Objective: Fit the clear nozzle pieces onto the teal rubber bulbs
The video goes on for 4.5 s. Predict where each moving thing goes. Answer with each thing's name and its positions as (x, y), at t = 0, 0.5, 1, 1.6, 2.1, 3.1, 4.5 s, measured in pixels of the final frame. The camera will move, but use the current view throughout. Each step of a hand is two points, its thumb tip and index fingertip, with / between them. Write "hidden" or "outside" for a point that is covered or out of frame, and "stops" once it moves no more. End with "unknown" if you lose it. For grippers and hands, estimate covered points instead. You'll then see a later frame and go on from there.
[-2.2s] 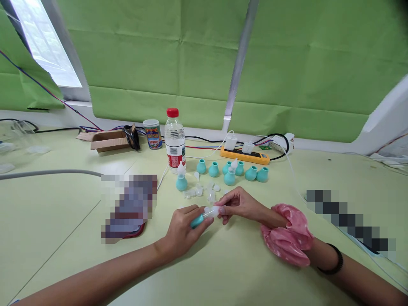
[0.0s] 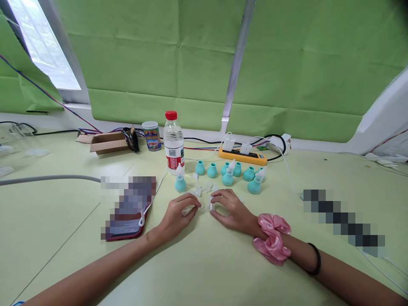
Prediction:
clear plastic nozzle piece: (210, 204) (209, 207) (209, 209) (208, 209) (208, 207) (211, 206) (208, 219)
left hand: (197, 206)/(202, 209) (203, 208)/(200, 206) (203, 209)/(200, 205) (203, 209)/(199, 199) (203, 209)/(200, 201) (201, 220)/(206, 198) (209, 220)/(214, 223)
right hand: (213, 210)/(210, 204) (211, 216)/(208, 201) (209, 219)/(208, 202) (208, 221)/(208, 203) (209, 219)/(208, 203) (212, 208)/(207, 204) (210, 230)/(206, 209)

